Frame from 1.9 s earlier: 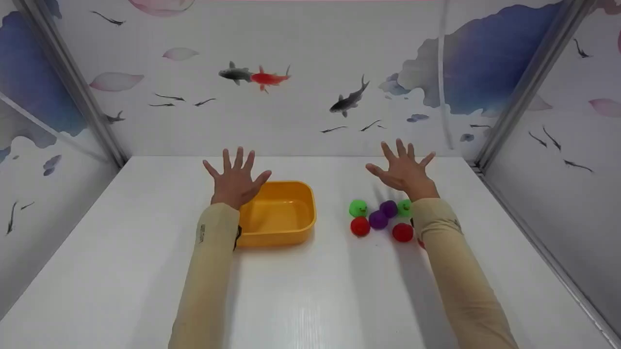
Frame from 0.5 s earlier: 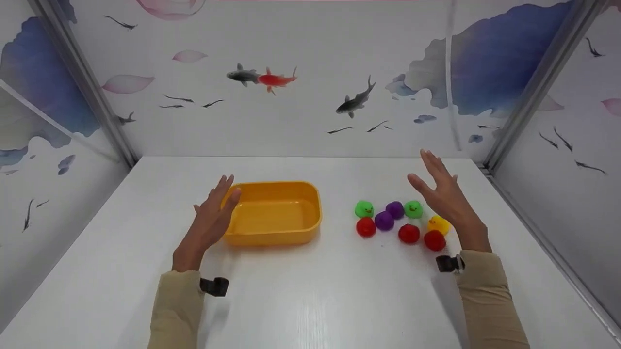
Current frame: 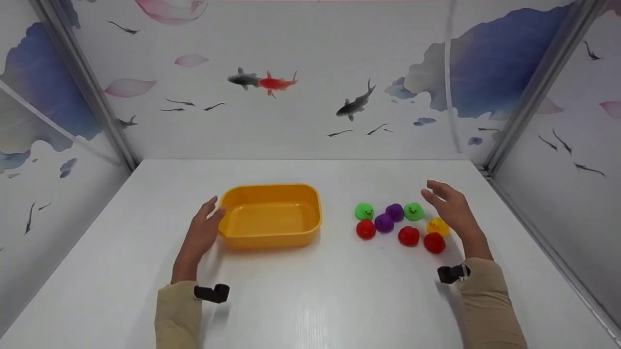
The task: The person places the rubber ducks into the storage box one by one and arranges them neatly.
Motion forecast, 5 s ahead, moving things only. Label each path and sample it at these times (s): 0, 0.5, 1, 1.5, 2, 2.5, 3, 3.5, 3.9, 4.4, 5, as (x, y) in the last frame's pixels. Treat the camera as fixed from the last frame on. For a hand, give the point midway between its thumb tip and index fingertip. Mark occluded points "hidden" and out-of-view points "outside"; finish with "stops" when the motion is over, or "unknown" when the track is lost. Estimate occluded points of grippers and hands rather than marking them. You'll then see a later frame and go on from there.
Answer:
green rubber duck: (413, 211) (413, 211) (413, 211) (413, 211) (413, 206) (400, 199) (380, 195) (351, 185) (329, 180) (294, 189) (268, 201)
left hand: (227, 203) (226, 215) stops
right hand: (427, 186) (419, 200) (416, 206) (415, 207) (415, 202) (402, 196) (383, 193) (354, 183) (332, 180) (296, 188) (271, 199)

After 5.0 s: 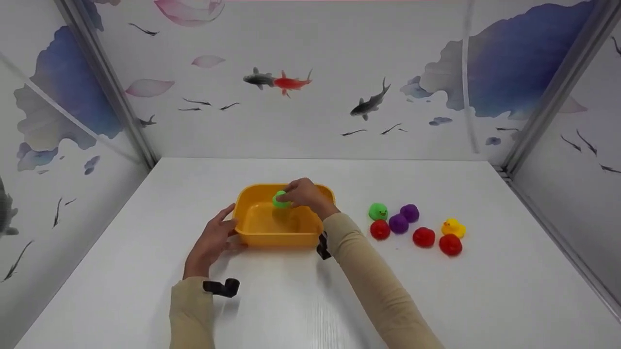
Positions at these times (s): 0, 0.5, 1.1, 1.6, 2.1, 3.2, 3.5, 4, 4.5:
green rubber duck: (281, 200) (266, 206) (261, 210) stops
right hand: (285, 197) (272, 203) (266, 205) (279, 193) (321, 185) (397, 184) (393, 193) (388, 204) (385, 209)

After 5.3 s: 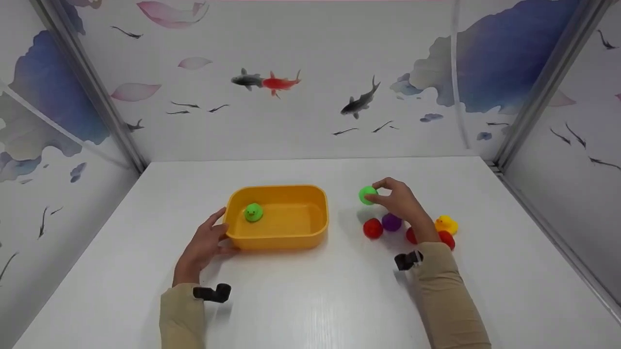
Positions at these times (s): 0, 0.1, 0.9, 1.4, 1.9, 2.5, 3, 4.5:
green rubber duck: (368, 196) (366, 194) (341, 179) (302, 178) (280, 181) (272, 197) (271, 207) (272, 211)
right hand: (373, 194) (371, 193) (344, 178) (304, 177) (281, 181) (275, 196) (275, 206) (304, 195)

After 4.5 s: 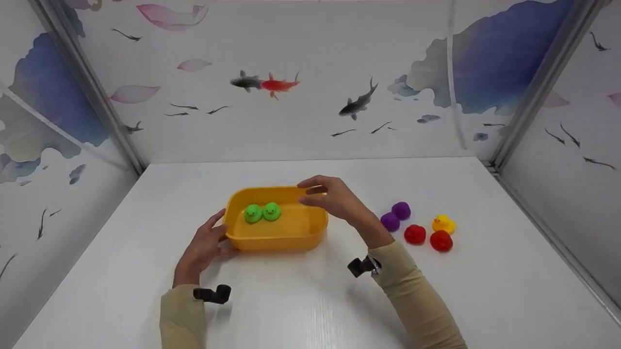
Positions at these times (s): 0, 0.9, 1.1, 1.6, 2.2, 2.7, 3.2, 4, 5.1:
purple rubber duck: (401, 210) (401, 210) (401, 210) (401, 210) (401, 210) (401, 210) (401, 211) (392, 199) (340, 181)
right hand: (303, 195) (365, 176) (382, 172) (397, 180) (405, 192) (404, 202) (404, 208) (394, 199) (345, 179)

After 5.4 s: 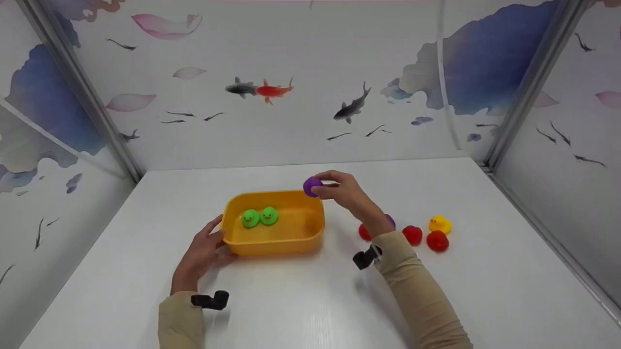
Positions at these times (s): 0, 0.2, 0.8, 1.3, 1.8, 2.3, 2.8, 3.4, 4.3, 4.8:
purple rubber duck: (312, 187) (299, 190) (286, 197) (290, 204) (288, 214) stops
right hand: (318, 186) (304, 189) (289, 196) (293, 203) (291, 211) (291, 205) (321, 188) (357, 192) (393, 206) (391, 215)

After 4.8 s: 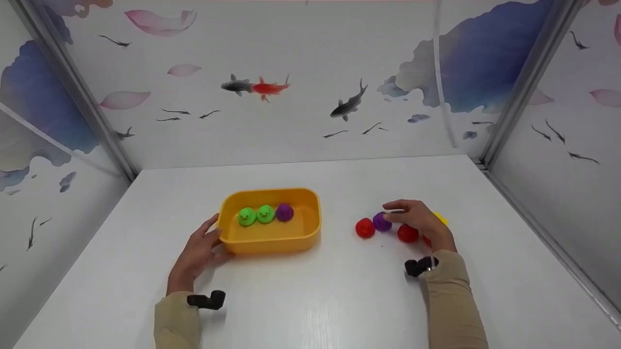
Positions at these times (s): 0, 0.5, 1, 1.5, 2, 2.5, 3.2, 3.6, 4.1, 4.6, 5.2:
purple rubber duck: (382, 222) (382, 221) (373, 211) (349, 201) (327, 197) (308, 198) (301, 206) stops
right hand: (387, 213) (386, 218) (378, 209) (354, 199) (332, 194) (314, 196) (303, 205) (304, 207) (310, 201) (329, 201) (363, 199)

